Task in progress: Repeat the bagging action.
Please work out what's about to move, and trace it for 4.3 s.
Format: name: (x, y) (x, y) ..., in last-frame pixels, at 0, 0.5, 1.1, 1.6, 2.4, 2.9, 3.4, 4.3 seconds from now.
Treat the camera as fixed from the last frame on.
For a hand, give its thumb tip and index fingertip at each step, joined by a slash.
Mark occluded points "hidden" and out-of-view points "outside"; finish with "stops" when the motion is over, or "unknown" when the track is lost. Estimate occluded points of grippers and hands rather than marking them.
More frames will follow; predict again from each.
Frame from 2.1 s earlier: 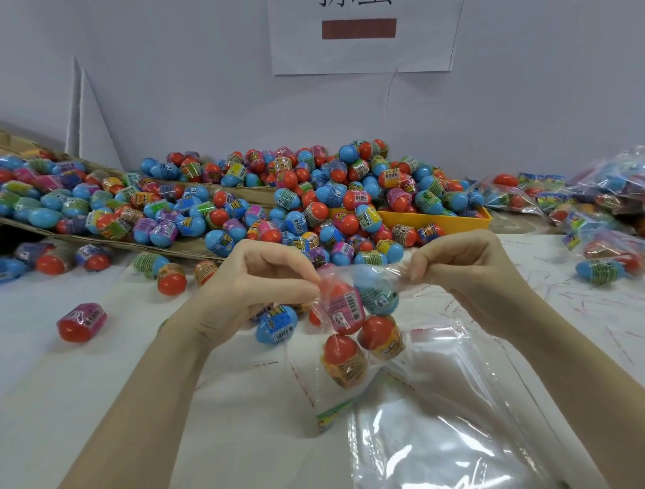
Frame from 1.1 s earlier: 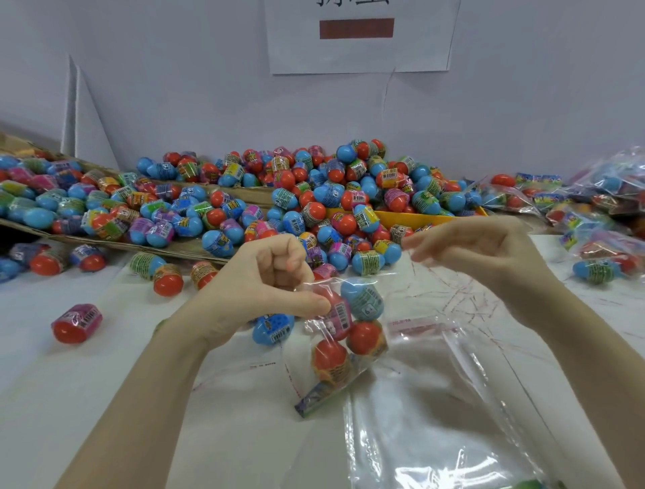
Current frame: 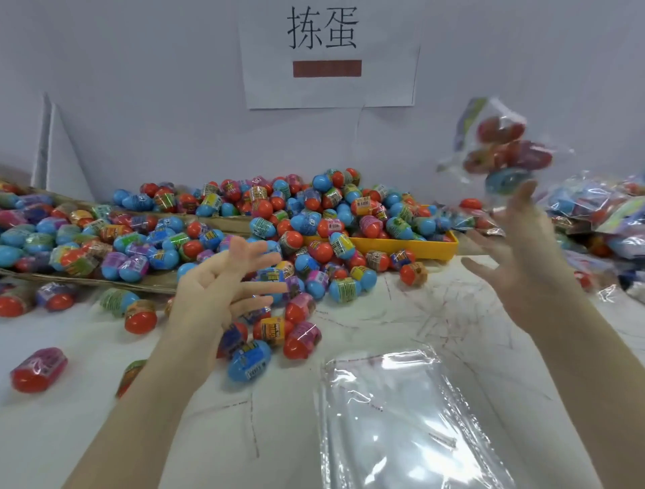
clear bag of three red eggs and one blue egg: (501, 149) (594, 176) (594, 176) (594, 176) (594, 176) (594, 176) hidden hidden
clear bag with colorful header: hidden hidden hidden hidden (285, 444) (313, 408) (342, 388) (337, 275)
left hand: (240, 239)/(274, 245) (389, 337)/(395, 338) (355, 306)/(358, 332) (373, 327)/(356, 299) (367, 337)/(363, 336) (335, 292)/(321, 273) (322, 283)/(310, 263) (373, 309)/(360, 259)
right hand: (507, 186)/(468, 195) (410, 230)/(317, 234) (345, 306)/(331, 274) (448, 279)/(494, 199) (444, 232)/(450, 271) (398, 267)/(426, 203) (454, 212)/(461, 192) (363, 270)/(371, 284)

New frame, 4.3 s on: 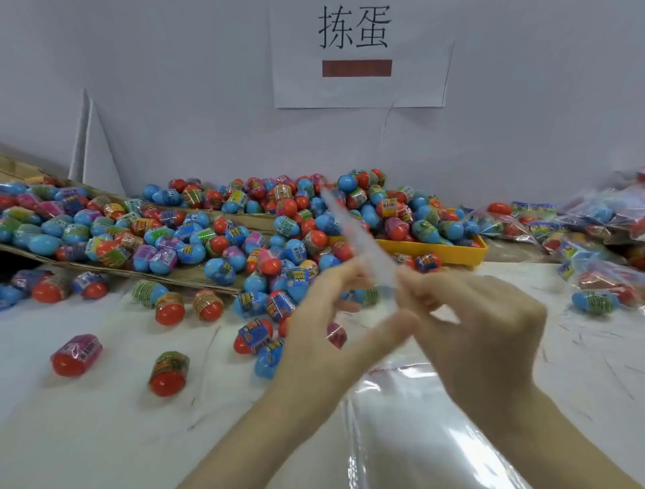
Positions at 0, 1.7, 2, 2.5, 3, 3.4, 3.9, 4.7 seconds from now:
clear bag with colorful header: (371, 277) (367, 302) (376, 321) (372, 325) (374, 330) (366, 340) (376, 333) (376, 310)
red egg with pink wrapper: (335, 335) (450, 229) (406, 247) (382, 272) (370, 299) (374, 292) (372, 281) (370, 296)
left hand: (413, 314)/(396, 262) (403, 324)/(391, 297) (401, 327)/(389, 291) (402, 322)/(392, 286) (416, 342)/(398, 267) (405, 322)/(406, 278) (400, 316)/(390, 270) (405, 318)/(392, 267)
right hand: (396, 273)/(403, 288) (450, 206)/(427, 221) (400, 267)/(398, 226) (378, 290)/(375, 248) (377, 298)/(370, 273) (383, 345)/(380, 279) (382, 308)/(368, 263) (375, 281)/(373, 276)

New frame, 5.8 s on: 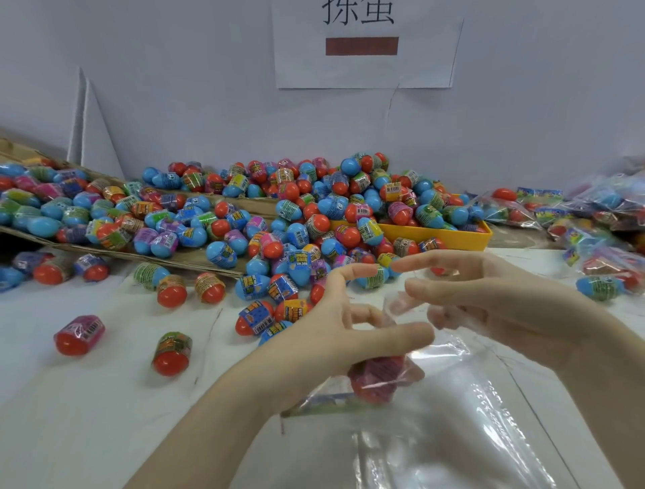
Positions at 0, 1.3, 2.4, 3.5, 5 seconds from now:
clear bag with colorful header: (378, 363) (377, 377) (368, 301) (369, 311) (398, 359)
red egg with pink wrapper: (377, 376) (368, 365) (343, 294) (357, 309) (376, 363)
blue egg with green wrapper: (373, 277) (373, 277) (422, 190) (392, 271) (412, 327)
left hand: (432, 353)/(386, 259) (385, 293)/(414, 335) (395, 311)/(374, 248) (408, 309)/(399, 266) (417, 332)/(412, 308)
right hand: (421, 296)/(380, 273) (417, 255)/(413, 222) (413, 207)/(405, 157) (397, 247)/(384, 257) (394, 208)/(374, 224)

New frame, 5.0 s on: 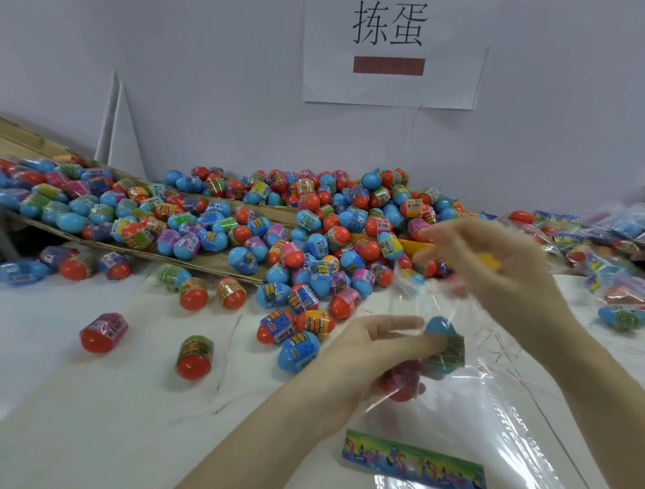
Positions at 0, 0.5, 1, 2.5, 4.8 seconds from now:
clear bag with colorful header: (423, 378) (420, 369) (417, 359) (418, 345) (409, 362)
blue egg with green wrapper: (442, 347) (440, 348) (437, 350) (446, 355) (426, 378)
red egg with pink wrapper: (345, 302) (387, 273) (443, 234) (474, 240) (386, 321)
blue egg with blue wrapper: (321, 278) (321, 278) (321, 278) (321, 278) (375, 182)

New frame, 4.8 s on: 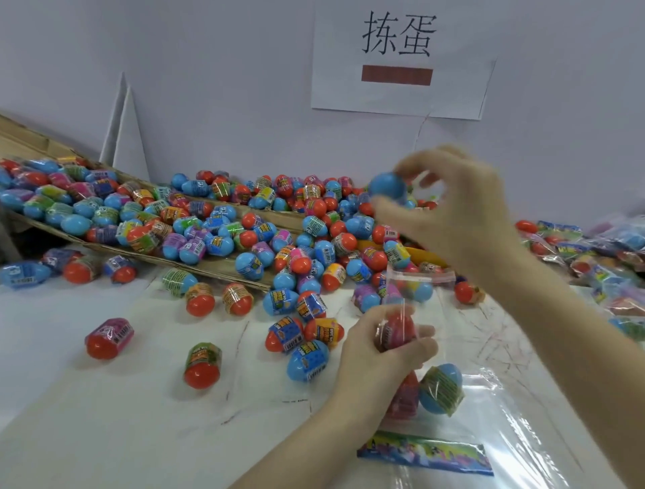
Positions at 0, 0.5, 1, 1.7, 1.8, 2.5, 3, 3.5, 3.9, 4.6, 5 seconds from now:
clear bag with colorful header: (421, 373) (430, 366) (437, 372) (427, 375) (423, 375) (431, 397) (433, 403) (426, 408) (427, 407) (423, 388) (414, 376)
red egg with pink wrapper: (402, 396) (411, 399) (414, 400) (405, 395) (400, 396) (407, 410) (410, 418) (404, 432) (402, 433) (405, 416) (392, 404)
blue egg with green wrapper: (440, 389) (448, 386) (457, 402) (448, 406) (443, 407) (451, 422) (452, 427) (448, 437) (448, 439) (445, 412) (433, 406)
red egg with pink wrapper: (399, 331) (410, 338) (418, 340) (408, 349) (402, 347) (415, 361) (423, 370) (419, 383) (415, 380) (404, 362) (397, 355)
blue egg with blue wrapper: (387, 190) (436, 273) (450, 360) (435, 356) (432, 357) (438, 370) (438, 375) (432, 382) (430, 381) (421, 358) (411, 355)
thin adhesive liner strip: hidden hidden hidden hidden hidden hidden hidden hidden (425, 298) (556, 279) (526, 282)
left hand: (436, 339)/(420, 306) (445, 360)/(441, 307) (474, 375)/(460, 313) (460, 333)/(437, 306) (427, 305)/(431, 302) (425, 290)/(447, 310) (426, 298)/(445, 312) (416, 299)/(416, 327) (417, 299)/(430, 318) (395, 290)/(420, 307) (393, 272)/(411, 299)
right hand: (366, 197)/(378, 185) (442, 280)/(430, 262) (466, 308)/(438, 317) (449, 295)/(437, 276) (456, 294)/(438, 269) (413, 298)/(406, 285) (426, 288)/(413, 288) (425, 280)/(430, 293) (435, 275)/(433, 290) (572, 270)/(565, 282) (529, 231)/(513, 244)

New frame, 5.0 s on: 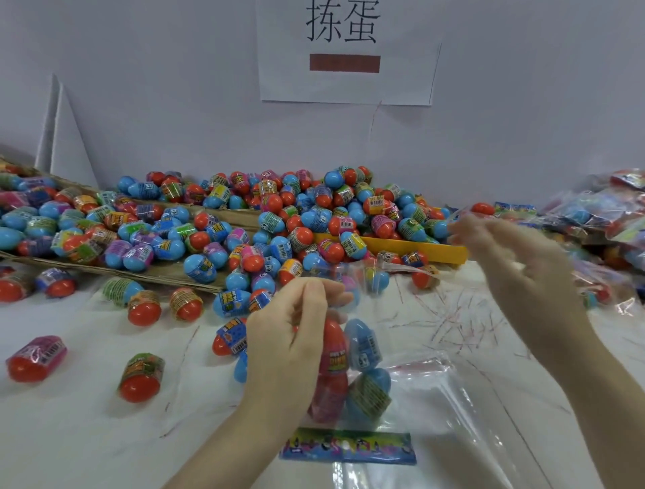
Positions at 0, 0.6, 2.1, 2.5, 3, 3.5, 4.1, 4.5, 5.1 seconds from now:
clear bag with colorful header: (350, 368) (356, 373) (346, 368) (346, 371) (346, 367) (354, 361) (356, 341) (359, 344) (350, 340)
red egg with pink wrapper: (328, 398) (334, 396) (324, 396) (324, 398) (324, 393) (334, 383) (336, 357) (338, 365) (331, 358)
blue egg with green wrapper: (368, 396) (374, 390) (365, 394) (365, 397) (366, 392) (374, 385) (377, 363) (379, 369) (372, 366)
red egg with pink wrapper: (334, 348) (332, 345) (323, 345) (324, 348) (323, 343) (327, 335) (335, 310) (332, 318) (331, 312)
blue egg with blue wrapper: (362, 345) (367, 343) (358, 345) (358, 348) (359, 345) (363, 338) (371, 317) (369, 325) (363, 317)
thin adhesive liner strip: (473, 263) (426, 272) hidden hidden hidden hidden hidden hidden hidden
left hand: (324, 263)/(348, 290) (307, 274)/(339, 291) (303, 274)/(334, 291) (307, 276)/(335, 292) (303, 272)/(333, 285) (353, 273)/(340, 274) (338, 291)/(350, 270) (328, 282)/(341, 291) (314, 275)/(326, 288)
right hand: (456, 212)/(446, 226) (450, 257)/(444, 276) (489, 264)/(516, 209) (510, 237)/(551, 202) (412, 262)/(392, 267) (373, 295)/(354, 301) (397, 288)/(368, 281) (394, 296)/(367, 293) (394, 312)/(370, 296)

